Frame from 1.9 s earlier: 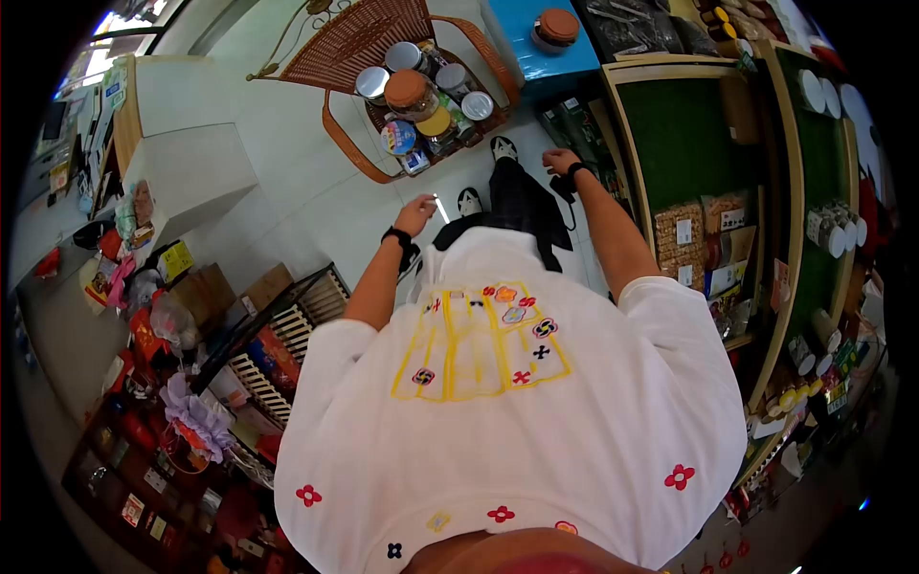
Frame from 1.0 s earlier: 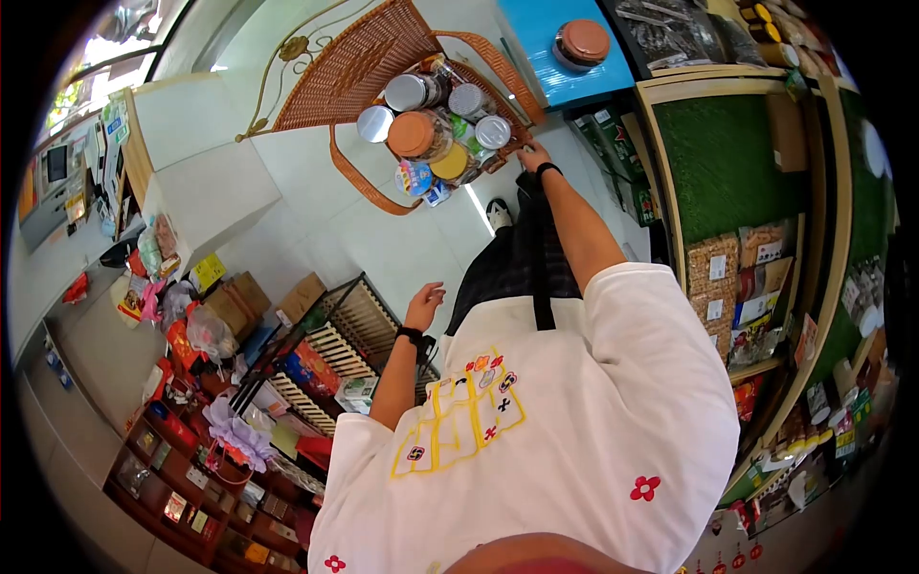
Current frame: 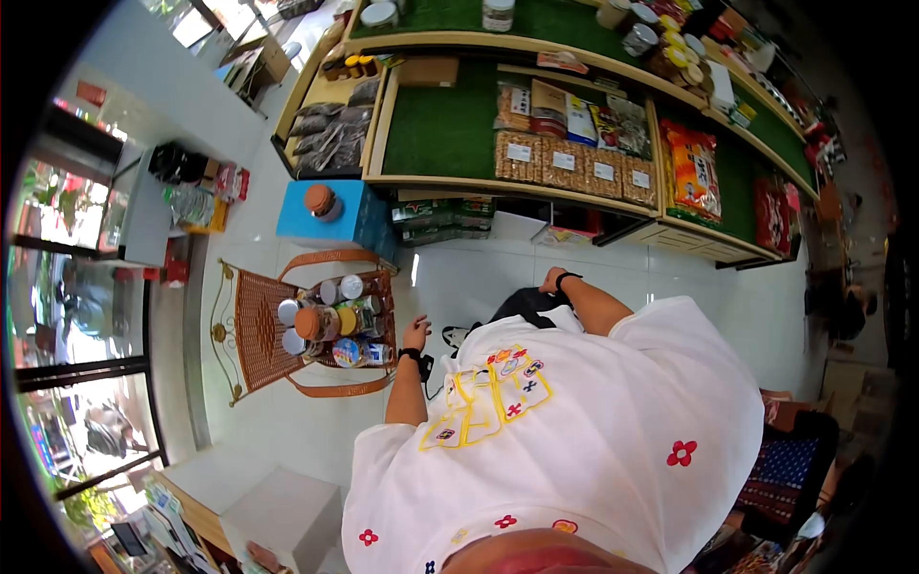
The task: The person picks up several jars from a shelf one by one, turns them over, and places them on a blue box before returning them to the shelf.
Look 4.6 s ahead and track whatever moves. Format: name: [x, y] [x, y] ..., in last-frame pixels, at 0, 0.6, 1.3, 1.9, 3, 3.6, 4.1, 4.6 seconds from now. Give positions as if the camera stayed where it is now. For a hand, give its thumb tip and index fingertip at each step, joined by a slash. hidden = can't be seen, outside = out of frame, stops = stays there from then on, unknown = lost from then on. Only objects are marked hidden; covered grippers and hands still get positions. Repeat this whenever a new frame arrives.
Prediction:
left hand: [426, 320]/[426, 312] [489, 372]/[487, 371] [561, 317]/[552, 326] [595, 241]/[583, 248] [671, 75]/[657, 49] stops
right hand: [539, 289]/[548, 288] [592, 300]/[591, 299] [636, 366]/[633, 366] [647, 319]/[645, 321] [664, 276]/[661, 278] [662, 258]/[659, 261] stops

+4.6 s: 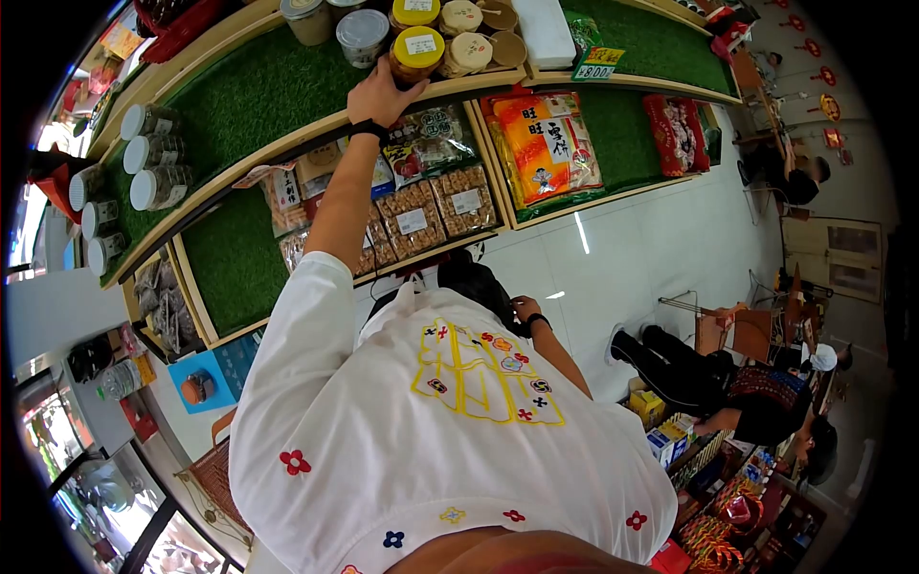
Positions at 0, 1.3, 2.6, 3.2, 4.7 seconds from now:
clear jar with pale grey lid: [362, 37] [362, 37] [333, 49] [411, 173] [412, 448]
left hand: [427, 79]/[388, 52] [424, 81]/[384, 51] [335, 69]/[315, 57] [416, 200]/[368, 176] [423, 474]/[400, 474]
right hand: [510, 298]/[510, 298] [508, 299]/[508, 298] [324, 66]/[303, 42] [428, 186]/[406, 132] [385, 437]/[387, 432]

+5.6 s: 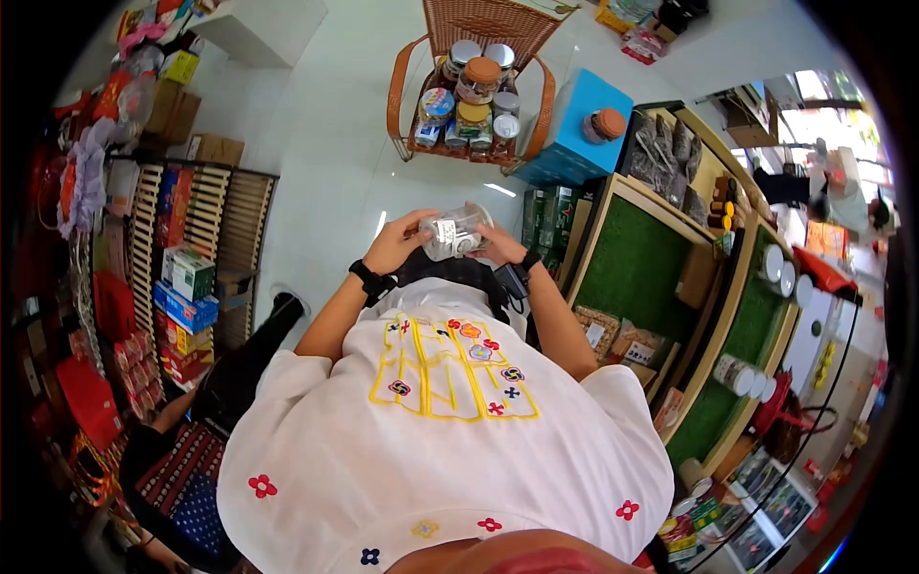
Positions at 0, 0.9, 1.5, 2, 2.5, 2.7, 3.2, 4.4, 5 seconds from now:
clear jar with pale grey lid: [454, 232] [498, 126] [542, 112] [578, 131] stops
left hand: [432, 231]/[439, 211] [482, 100]/[481, 91] [540, 112]/[529, 99] [577, 130]/[579, 121] [530, 131]/[525, 129] [503, 138]/[498, 135] [451, 244]/[444, 240] [505, 437]/[504, 435] [610, 494]/[608, 495]
right hand: [478, 219]/[468, 203] [507, 116]/[519, 111] [561, 102]/[565, 77] [587, 126]/[587, 104] [588, 125]/[585, 106] [573, 123]/[567, 101] [513, 156]/[514, 157] [370, 321]/[370, 308] [380, 401]/[377, 393]

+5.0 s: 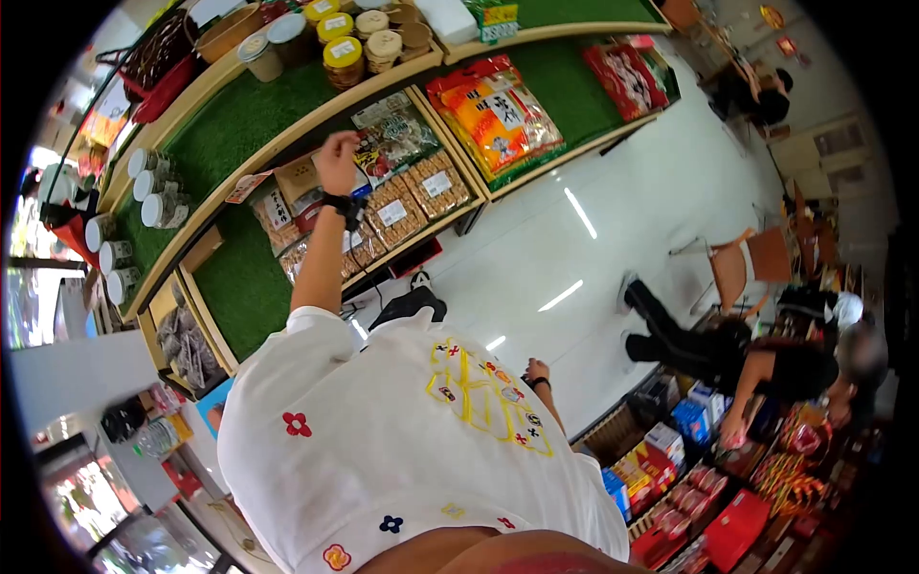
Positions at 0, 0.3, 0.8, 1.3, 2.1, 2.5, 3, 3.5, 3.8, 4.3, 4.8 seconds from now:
clear jar with patterned silver lid: [122, 286] [122, 286] [122, 286] [122, 286] hidden hidden [117, 292] [118, 290] [119, 290] [123, 310] [222, 323]
left hand: [348, 134]/[353, 131] [265, 104]/[265, 98] [275, 166]/[261, 149] [378, 251]/[374, 251] [248, 269]/[249, 275] [147, 319]/[144, 321] [126, 287]/[112, 312] [126, 283]/[112, 299] [124, 286]/[110, 301] [129, 300]/[114, 316] [237, 326]/[211, 325]
right hand: [529, 353]/[525, 358] [512, 309]/[514, 315] [500, 258]/[504, 263] [447, 193]/[453, 198] [329, 179]/[334, 188] [258, 170]/[254, 170] [204, 280]/[199, 275] [131, 299]/[123, 291] [127, 300]/[121, 268] [130, 318]/[111, 288] [229, 337]/[205, 307]

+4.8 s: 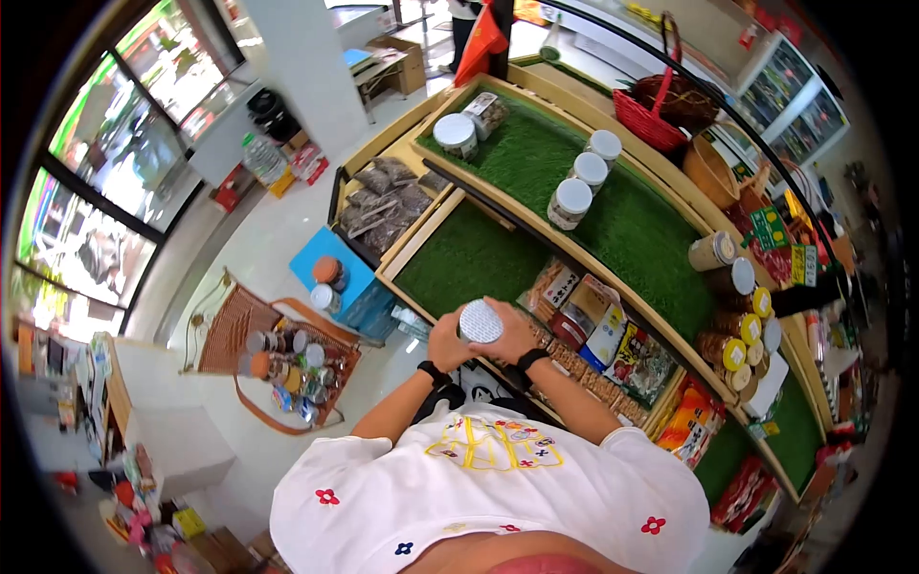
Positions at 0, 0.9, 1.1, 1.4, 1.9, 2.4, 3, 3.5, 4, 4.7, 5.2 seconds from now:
clear jar with patterned silver lid: [480, 323] [446, 447] [438, 460] [434, 464] [409, 396] [409, 364] [364, 287] [349, 269] stops
left hand: [482, 341]/[470, 305] [457, 458]/[436, 447] [446, 472]/[429, 458] [439, 479]/[435, 461] [412, 417]/[399, 386] [408, 376]/[399, 346] [357, 294]/[349, 275] [341, 278]/[335, 266] [345, 285]/[350, 279] [426, 237]/[431, 228] [477, 138]/[453, 104]
right hand: [474, 344]/[490, 297] [443, 454]/[449, 425] [433, 468]/[439, 435] [425, 474]/[437, 444] [414, 411]/[410, 374] [411, 378]/[409, 339] [362, 293]/[361, 262] [348, 277]/[347, 248] [355, 281]/[369, 251] [482, 374]/[491, 369] [500, 444]/[505, 442]

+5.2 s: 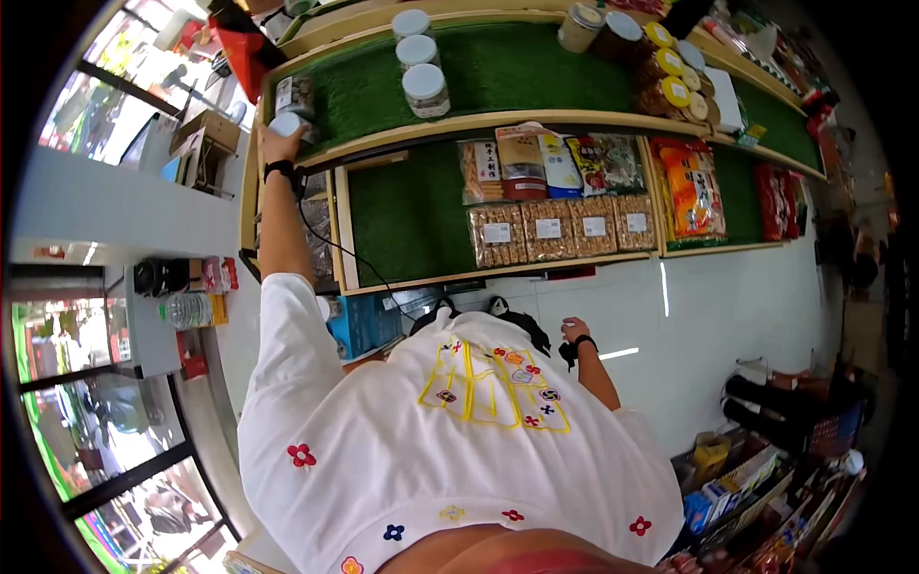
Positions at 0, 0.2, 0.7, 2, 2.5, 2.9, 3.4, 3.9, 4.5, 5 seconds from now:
clear jar with patterned silver lid: [286, 128] [301, 123] [364, 106] [401, 230] [441, 296] [393, 307] [324, 319] [305, 315] stops
left hand: [305, 120]/[262, 118] [323, 122]/[279, 112] [376, 122]/[339, 81] [400, 237]/[390, 197] [442, 312]/[418, 275] [394, 323]/[363, 294] [331, 336]/[307, 327] [309, 336]/[295, 327] [341, 342]/[340, 337] [419, 309]/[421, 305]
right hand: [560, 322]/[562, 317] [559, 326]/[560, 322] [558, 205]/[553, 196] [414, 235]/[382, 200] [449, 308]/[415, 272] [399, 317]/[364, 296] [325, 326]/[295, 315] [301, 323]/[282, 311] [369, 315]/[365, 304] [548, 326]/[552, 320]

